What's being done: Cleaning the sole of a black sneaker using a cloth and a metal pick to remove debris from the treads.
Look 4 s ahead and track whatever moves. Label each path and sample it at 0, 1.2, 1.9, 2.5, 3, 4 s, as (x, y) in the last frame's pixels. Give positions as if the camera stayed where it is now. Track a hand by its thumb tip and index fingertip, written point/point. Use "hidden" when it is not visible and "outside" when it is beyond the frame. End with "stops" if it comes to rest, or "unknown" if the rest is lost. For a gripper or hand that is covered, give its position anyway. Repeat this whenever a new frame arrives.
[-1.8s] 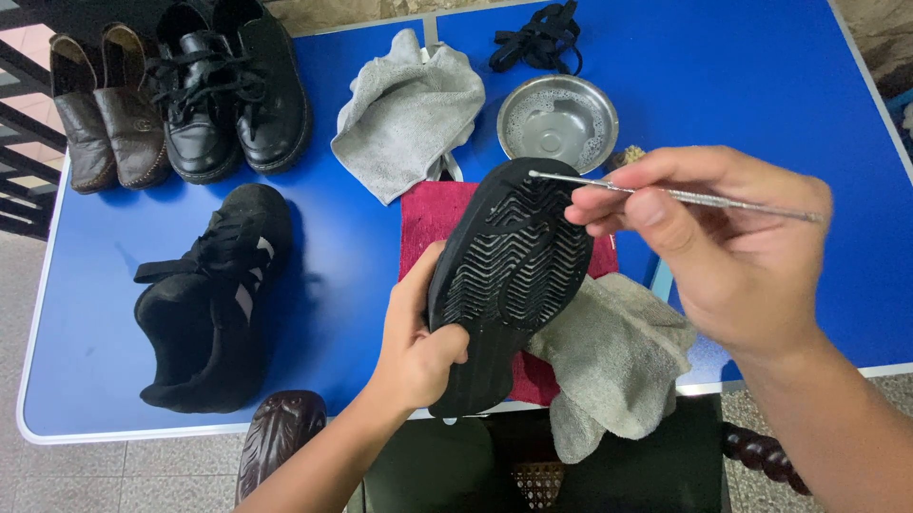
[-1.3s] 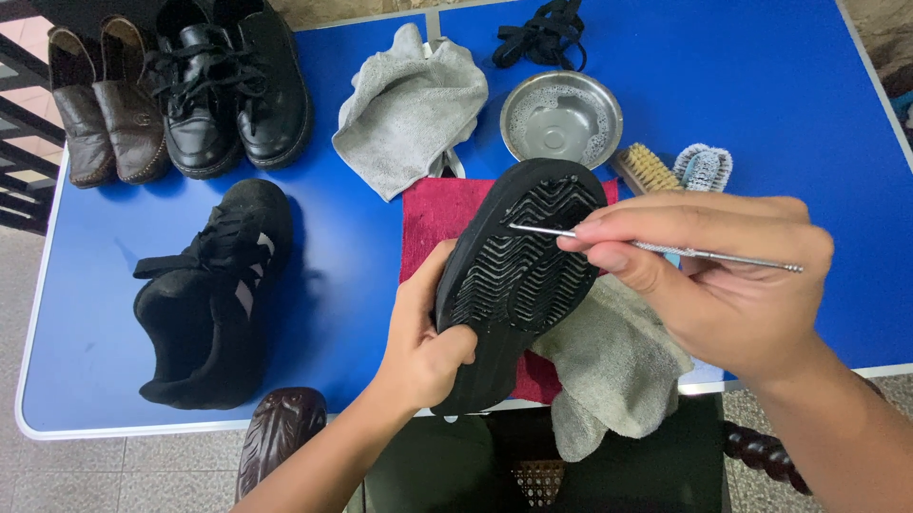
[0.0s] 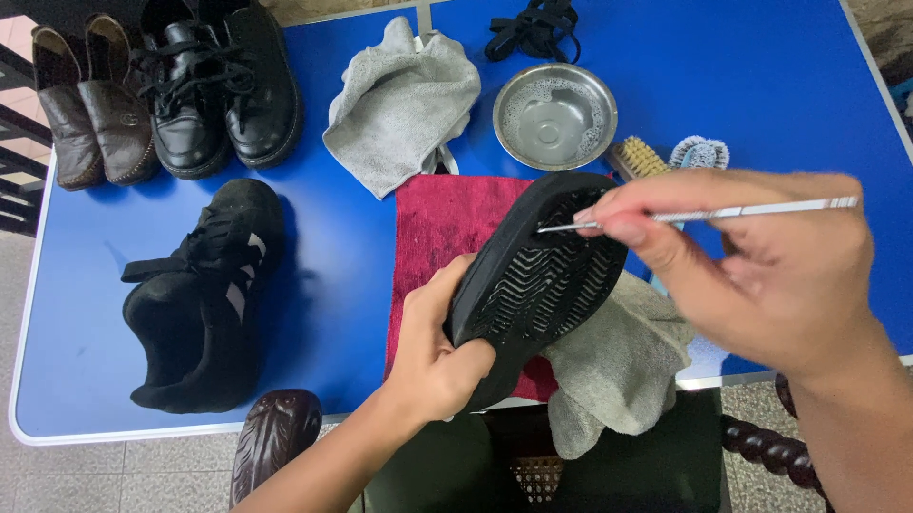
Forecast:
black sneaker without laces: (525, 292) (511, 286) (506, 281) stops
thin metal pick: (699, 215) (670, 240) (672, 189) (692, 179) (742, 170) (731, 211)
left hand: (477, 350)/(495, 303) (479, 356)/(492, 292) (470, 348)/(483, 286) (456, 346)/(470, 287) (449, 354)/(476, 275) (453, 357)/(478, 279)
right hand: (613, 214)/(604, 210) (620, 200)/(603, 220) (617, 181)/(603, 184) (616, 177)/(608, 173) (664, 161)/(653, 164) (648, 180)/(630, 181)

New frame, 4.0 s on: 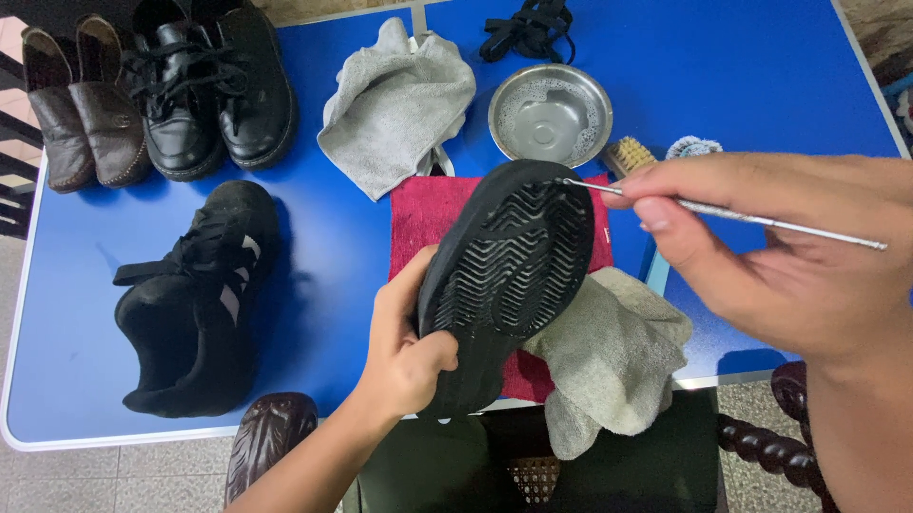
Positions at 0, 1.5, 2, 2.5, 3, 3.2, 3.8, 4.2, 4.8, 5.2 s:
thin metal pick: (725, 212) (724, 160) (734, 195) (709, 206) (676, 241) (699, 200) (698, 178) (657, 267) (666, 249) (670, 174)
right hand: (642, 182)/(624, 183) (654, 173)/(628, 178) (646, 192)/(621, 186) (623, 202)/(611, 202) (600, 233)/(583, 219) (613, 198)/(604, 195) (633, 183)/(609, 182) (592, 243)/(578, 238) (603, 221)/(577, 226) (632, 173)/(596, 185)

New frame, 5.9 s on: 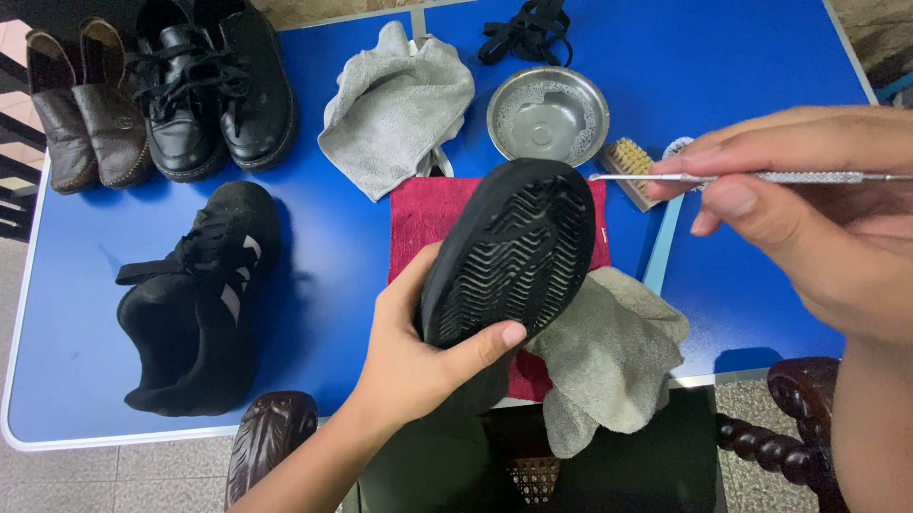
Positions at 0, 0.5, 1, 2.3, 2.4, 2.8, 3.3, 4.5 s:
black sneaker without laces: (499, 285) (488, 288) (490, 290) (493, 302) (494, 302) (495, 304) (499, 307) (509, 308)
thin metal pick: (756, 177) (738, 201) (730, 243) (637, 203) (643, 194) (651, 185) (655, 179) (661, 212)
left hand: (521, 328)/(490, 260) (499, 323)/(472, 251) (502, 327)/(473, 264) (514, 315)/(485, 277) (515, 316)/(487, 266) (517, 316)/(491, 260) (521, 323)/(491, 261) (532, 334)/(497, 276)
right hand: (708, 186)/(679, 168) (665, 205)/(654, 188) (631, 221)/(627, 210) (580, 193)/(578, 193) (581, 185)/(578, 190) (586, 188)/(582, 191) (601, 181)/(587, 195) (592, 206)/(590, 203)

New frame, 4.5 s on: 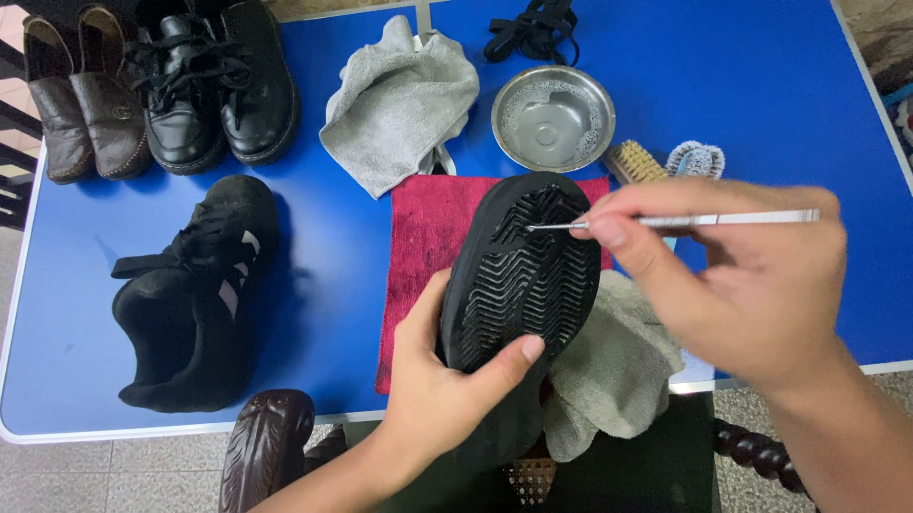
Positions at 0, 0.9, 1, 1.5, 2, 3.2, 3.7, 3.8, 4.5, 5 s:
black sneaker without laces: (514, 313) (522, 313) (519, 313) (512, 311) (500, 315) (458, 288) (445, 289) (445, 300) (476, 344) (519, 352)
thin metal pick: (673, 221) (661, 216) (653, 224) (639, 269) (640, 265) (709, 185) (653, 264) (646, 274) (606, 259) hidden
greenish-grey cleaning cloth: (611, 365) (611, 365) (611, 365) (611, 365) (611, 365) (611, 365) (611, 365) (611, 365) (609, 373) (737, 351)
left hand: (536, 341)/(501, 280) (559, 366)/(463, 236) (555, 364)/(464, 228) (549, 361)/(465, 222) (539, 365)/(472, 212) (482, 291)/(423, 173) (455, 274)/(411, 176) (451, 262)/(427, 190) (490, 287)/(484, 244) (553, 380)/(522, 247)
right hand: (602, 213)/(600, 210) (601, 205)/(593, 211) (592, 211)/(585, 219) (581, 239)/(573, 239) (576, 250)/(567, 245) (670, 189)/(654, 192) (600, 298)/(583, 305) (625, 259)/(610, 253) (593, 357)/(633, 357) (728, 265)/(754, 240)

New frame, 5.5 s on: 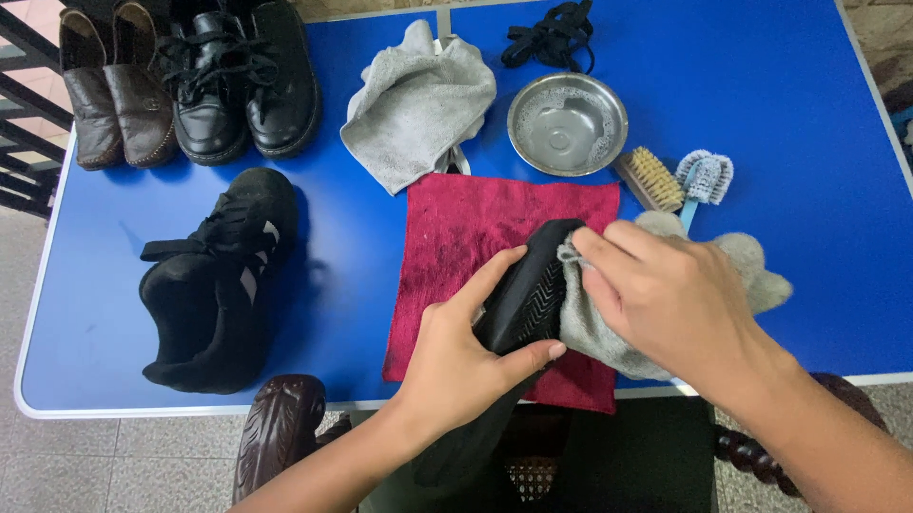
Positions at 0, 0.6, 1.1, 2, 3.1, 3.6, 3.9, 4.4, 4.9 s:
black sneaker without laces: (511, 331) (533, 323) (539, 308) (535, 314) (554, 306) (560, 313) (559, 310) (534, 302) (543, 304)
greenish-grey cleaning cloth: (656, 299) (670, 261) (711, 280) (675, 270) (651, 278) (658, 270) (662, 283) (674, 279) (668, 291)
left hand: (559, 349)/(528, 251) (574, 359)/(545, 257) (552, 357)/(507, 231) (569, 345)/(521, 235) (587, 368)/(534, 249) (596, 381)/(546, 262) (597, 381)/(540, 258) (563, 339)/(515, 227) (575, 351)/(524, 237)
right hand: (592, 264)/(580, 238) (616, 262)/(602, 243) (648, 244)/(620, 220) (615, 271)/(631, 239) (643, 257)/(631, 245) (673, 278)/(626, 260) (668, 275)/(621, 259) (666, 238)/(663, 222) (641, 249)/(629, 234)

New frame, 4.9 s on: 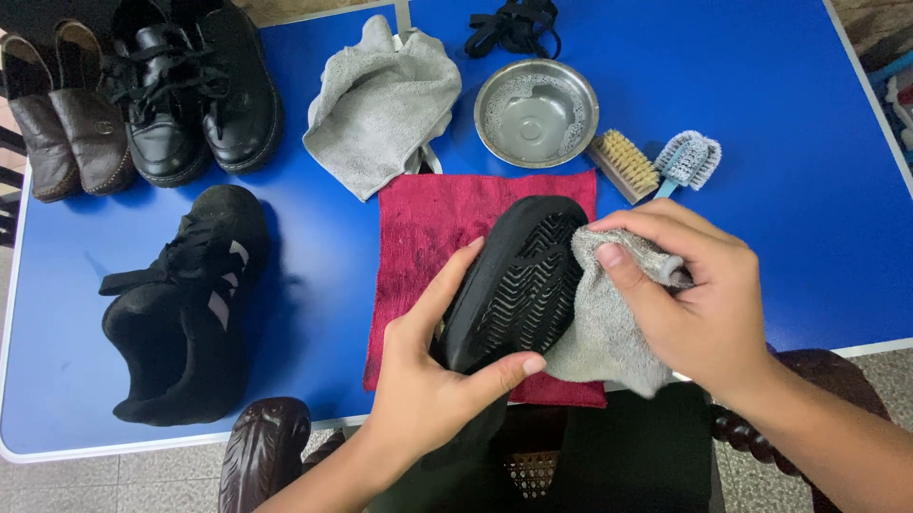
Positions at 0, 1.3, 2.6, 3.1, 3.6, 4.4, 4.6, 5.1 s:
black sneaker without laces: (505, 313) (523, 310) (512, 317) (528, 328) (528, 334) (496, 327) (504, 337) (518, 344)
greenish-grey cleaning cloth: (613, 306) (608, 299) (681, 313) (641, 332) (620, 339) (653, 296) (657, 288) (628, 294)
left hand: (540, 361)/(481, 243) (562, 374)/(501, 260) (524, 391)/(464, 249) (565, 412)/(489, 280) (571, 399)/(485, 311) (507, 326)/(480, 235) (515, 336)/(501, 243) (549, 372)/(503, 254)
right hand: (603, 246)/(591, 230) (646, 289)/(586, 244) (706, 266)/(704, 238) (624, 291)/(619, 269) (604, 272)/(596, 260) (649, 223)/(658, 202) (644, 221)/(654, 211) (598, 279)/(589, 258)

